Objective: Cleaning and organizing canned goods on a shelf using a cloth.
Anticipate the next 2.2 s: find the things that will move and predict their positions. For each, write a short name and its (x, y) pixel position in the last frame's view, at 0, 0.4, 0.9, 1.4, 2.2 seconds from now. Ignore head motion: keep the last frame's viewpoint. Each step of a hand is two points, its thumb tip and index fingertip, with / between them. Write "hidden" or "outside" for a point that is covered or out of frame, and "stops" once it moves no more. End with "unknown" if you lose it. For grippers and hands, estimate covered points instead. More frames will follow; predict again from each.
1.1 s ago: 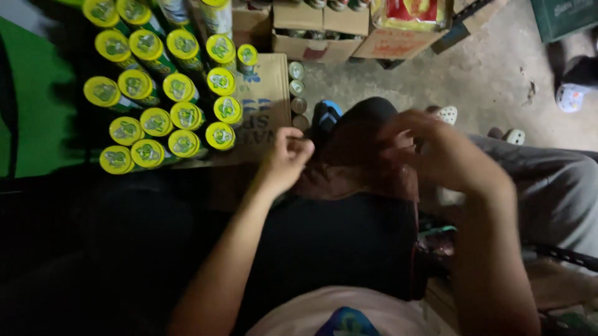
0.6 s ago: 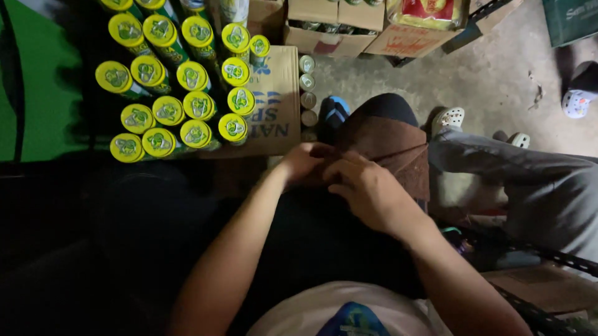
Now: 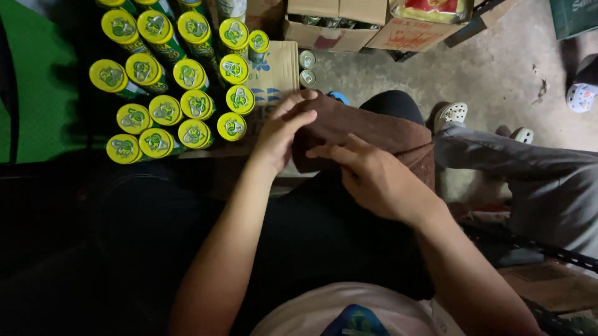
brown cloth: (366, 138) (356, 130) (371, 142) (356, 148) (352, 151)
left hand: (320, 113)/(317, 93) (311, 102)/(310, 88) (302, 101)/(302, 88) (315, 99)/(311, 90) (314, 103)/(315, 94)
right hand: (344, 175)/(312, 152) (322, 153)/(313, 137) (319, 175)/(312, 167) (321, 111)/(326, 93) (327, 115)/(333, 84)

